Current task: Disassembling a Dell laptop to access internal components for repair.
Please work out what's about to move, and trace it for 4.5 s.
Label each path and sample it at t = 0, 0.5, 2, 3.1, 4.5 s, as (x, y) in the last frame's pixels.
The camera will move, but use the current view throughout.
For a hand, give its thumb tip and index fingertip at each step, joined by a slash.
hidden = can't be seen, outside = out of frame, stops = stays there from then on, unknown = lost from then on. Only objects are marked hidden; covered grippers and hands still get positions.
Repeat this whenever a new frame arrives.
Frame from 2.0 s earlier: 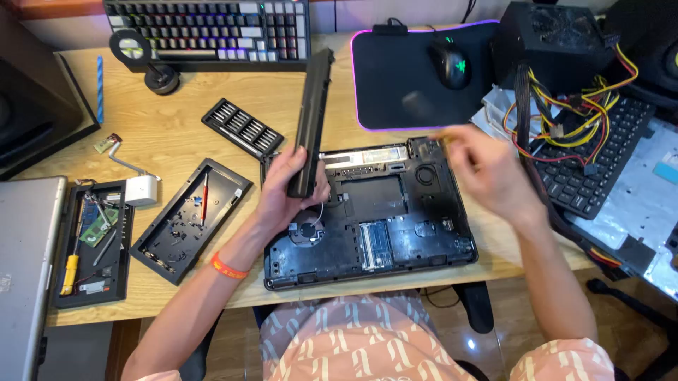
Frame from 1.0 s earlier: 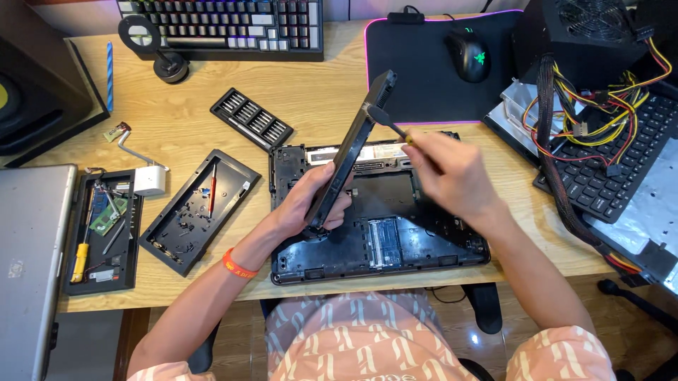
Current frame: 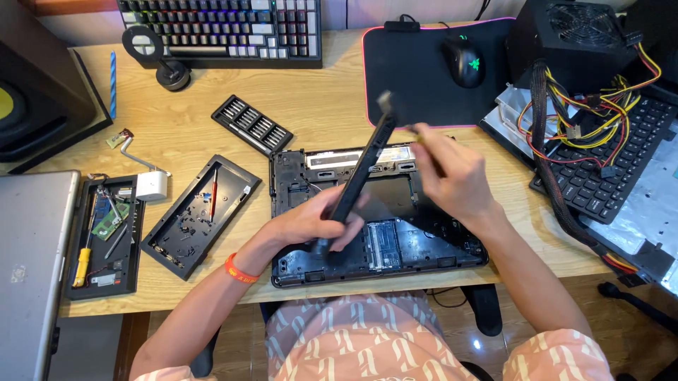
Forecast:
black laptop battery: (357, 180) (337, 170) (348, 125) (375, 139) (366, 145)
yellow and black toothbrush: (417, 135) (385, 172) (485, 125) hidden hidden
left hand: (344, 233)/(357, 212) (322, 187)/(367, 159) (340, 170)/(327, 109) (366, 156)/(370, 125) (361, 148)/(368, 129)
right hand: (419, 143)/(420, 122) (391, 175)/(381, 150) (485, 123)/(487, 115) (401, 126)/(397, 110) (401, 127)/(402, 124)

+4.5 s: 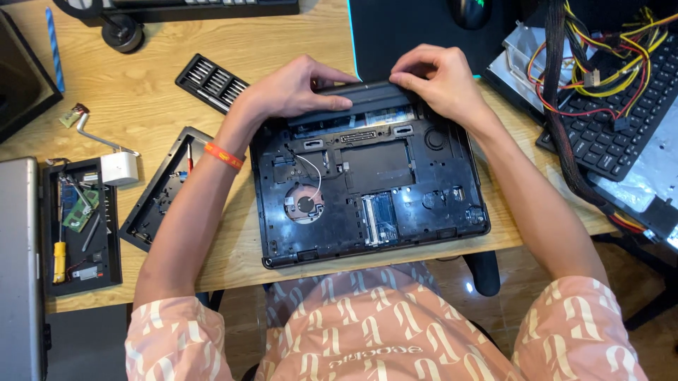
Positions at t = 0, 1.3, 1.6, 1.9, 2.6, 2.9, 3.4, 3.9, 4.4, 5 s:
black laptop battery: (355, 103) (351, 100) (352, 111) (359, 114) (364, 123) (353, 122) (353, 122) (339, 143) (345, 140) (308, 154)
black Dell laptop: (368, 180) (368, 180) (368, 180) (368, 180) (368, 180) (368, 180) (368, 182) (368, 200) (375, 201) (343, 243)
left hand: (349, 107)/(356, 83) (348, 92)/(353, 82) (348, 110)/(351, 100) (351, 103)/(346, 108) (355, 118)/(336, 123) (315, 120)/(318, 113) (254, 190)/(257, 151) (281, 165)/(280, 138) (280, 161)/(286, 153) (151, 211)/(222, 154)
right hand: (395, 78)/(395, 74) (380, 112)/(376, 78) (381, 119)/(378, 93) (395, 76)/(384, 89) (386, 110)/(393, 106) (393, 100)/(389, 95) (380, 255)/(338, 226) (390, 272)/(361, 247) (384, 265)/(360, 246) (425, 297)/(413, 256)

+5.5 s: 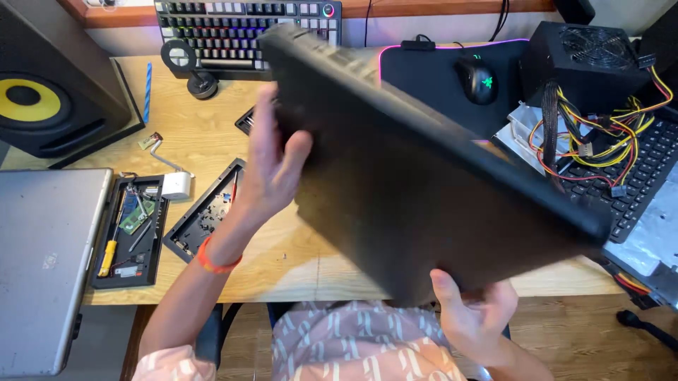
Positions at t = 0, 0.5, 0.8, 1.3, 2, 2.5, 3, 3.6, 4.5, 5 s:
black Dell laptop: (424, 180) (390, 218) (383, 216) (379, 223) (384, 206) (383, 202) (383, 204) (384, 203) (388, 202) (381, 203)
left hand: (307, 129)/(290, 82) (410, 129)/(409, 129) (429, 142)/(418, 141) (408, 295)/(407, 241) (351, 275)/(345, 219) (364, 276)/(358, 211) (358, 276)/(359, 213) (361, 275)/(359, 212) (357, 269)/(361, 235) (327, 288)/(337, 256)
right hand: (439, 277)/(452, 262) (419, 290)/(417, 262) (438, 278)/(409, 307) (416, 322)/(414, 284) (394, 242)/(393, 193) (396, 222)/(391, 175) (393, 227)/(393, 181) (392, 234)/(395, 179) (412, 259)/(412, 204) (414, 247)/(413, 194)

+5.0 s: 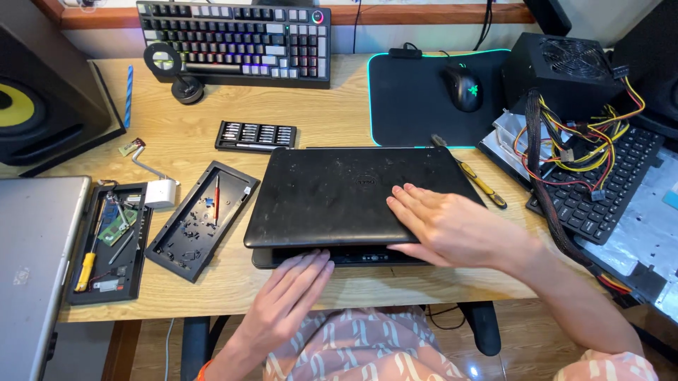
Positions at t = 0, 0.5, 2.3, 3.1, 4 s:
black Dell laptop: (366, 206) (368, 210) hidden (366, 189) (365, 192)
left hand: (314, 294)/(324, 261) (322, 291)/(330, 267) (312, 265)/(322, 247) (277, 176)/(269, 160) (276, 175)/(270, 154)
right hand: (399, 250)/(397, 197) (407, 169)/(401, 145) unknown

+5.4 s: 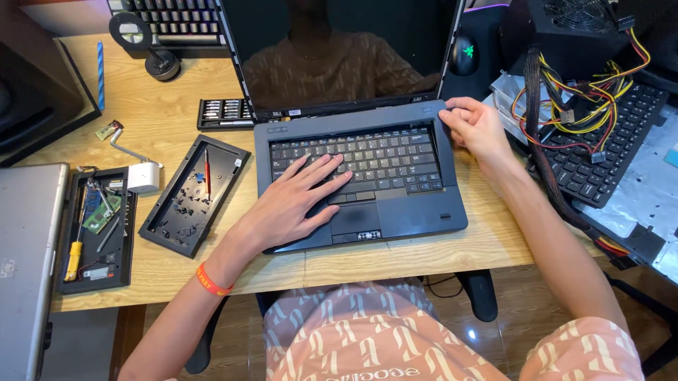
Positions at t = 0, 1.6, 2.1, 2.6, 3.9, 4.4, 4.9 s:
black keyboard bezel frame: (352, 120) hidden outside (663, 93) (646, 79) hidden hidden
left hand: (336, 209)/(350, 170) (333, 199)/(354, 171) (333, 200)/(353, 170) (326, 198)/(340, 164) (313, 192)/(301, 129) (313, 185)/(300, 127) (312, 175)/(299, 120)

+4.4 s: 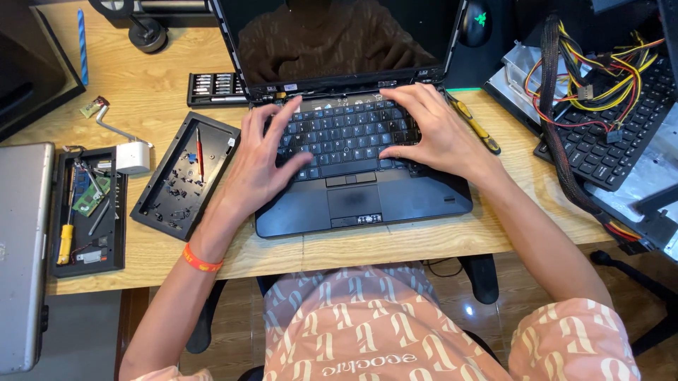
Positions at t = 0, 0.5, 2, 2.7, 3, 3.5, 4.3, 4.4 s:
black laptop keyboard: (350, 139) (348, 139) (347, 140) (341, 134) (344, 136) (349, 134) (349, 86) (353, 126)
left hand: (310, 162)/(296, 98) (309, 152)/(294, 91) (305, 185)/(302, 125) (281, 166)/(282, 137) (305, 182)/(294, 121) (310, 174)/(312, 112) (271, 97)/(275, 113) (289, 125)/(295, 142)
right hand: (384, 159)/(383, 92) (381, 146)/(384, 95) (388, 170)/(388, 94) (390, 166)/(387, 84) (392, 165)/(392, 81) (396, 164)/(389, 90) (491, 82)/(500, 66) (466, 125)/(480, 105)

